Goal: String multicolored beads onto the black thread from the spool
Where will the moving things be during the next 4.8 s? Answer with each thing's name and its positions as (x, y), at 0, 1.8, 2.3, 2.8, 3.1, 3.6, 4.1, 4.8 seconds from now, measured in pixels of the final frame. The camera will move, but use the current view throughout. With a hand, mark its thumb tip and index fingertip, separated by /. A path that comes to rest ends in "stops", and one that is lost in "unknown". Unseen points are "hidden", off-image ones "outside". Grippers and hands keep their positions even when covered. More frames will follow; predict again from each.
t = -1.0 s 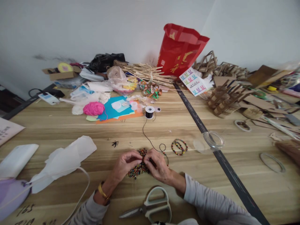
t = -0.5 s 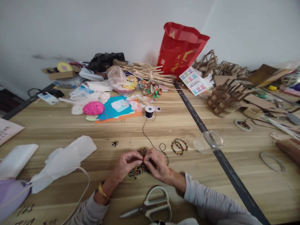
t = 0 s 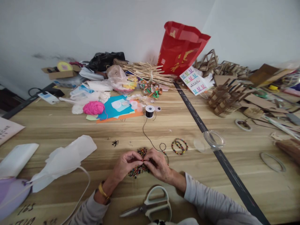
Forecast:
black thread: (159, 149) (161, 151) (161, 151) (161, 151) (152, 144) (159, 150) stops
left hand: (143, 163)/(140, 161) (143, 166)/(141, 167) (143, 167)/(142, 168) (142, 168)/(141, 169) (142, 167)/(142, 167) (140, 161)/(140, 163) (141, 161)/(141, 164) (142, 163)/(141, 166)
right hand: (145, 163)/(145, 163) (263, 209)/(271, 211) unknown

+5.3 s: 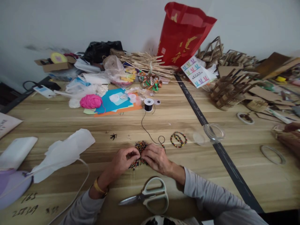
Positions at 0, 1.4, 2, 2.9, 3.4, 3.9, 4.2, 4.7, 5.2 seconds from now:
left hand: (139, 156)/(139, 159) (136, 165)/(136, 168) (139, 162)/(139, 164) (140, 163)/(138, 159) stops
right hand: (143, 157)/(141, 158) (148, 150)/(148, 152) (153, 142)/(155, 142) (145, 162)/(144, 163) stops

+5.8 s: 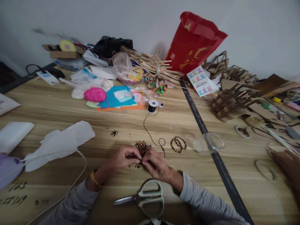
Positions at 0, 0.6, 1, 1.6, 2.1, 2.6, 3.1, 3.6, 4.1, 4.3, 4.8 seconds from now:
left hand: (140, 163)/(140, 161) (140, 164)/(138, 162) (141, 164)/(138, 164) (140, 162)/(139, 163) (139, 161)/(137, 163) (134, 165)/(134, 169) (137, 166)/(136, 169) (135, 158)/(136, 159) (137, 159)/(138, 159) stops
right hand: (144, 163)/(143, 164) (141, 168)/(142, 164) (145, 175)/(146, 171) (142, 165)/(140, 165) (142, 164)/(140, 163) (144, 161)/(144, 162) stops

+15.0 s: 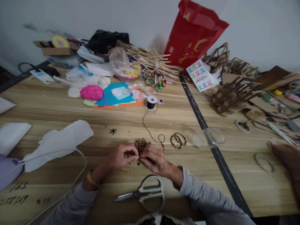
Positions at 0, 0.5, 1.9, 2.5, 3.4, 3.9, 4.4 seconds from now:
black thread: (158, 142) (158, 143) (155, 138) (156, 140) (152, 135) (151, 136) (157, 142)
left hand: (138, 156)/(137, 159) (137, 157)/(136, 159) (132, 159)/(125, 158) (138, 169)/(139, 138) (142, 168)/(147, 140) (143, 163)/(145, 138) (145, 160)/(144, 162)
right hand: (142, 160)/(140, 160) (143, 159)/(141, 161) (152, 150)/(153, 152) (157, 149)/(158, 151) (146, 145)/(145, 146) (149, 146)/(149, 148) (146, 159)/(147, 161)

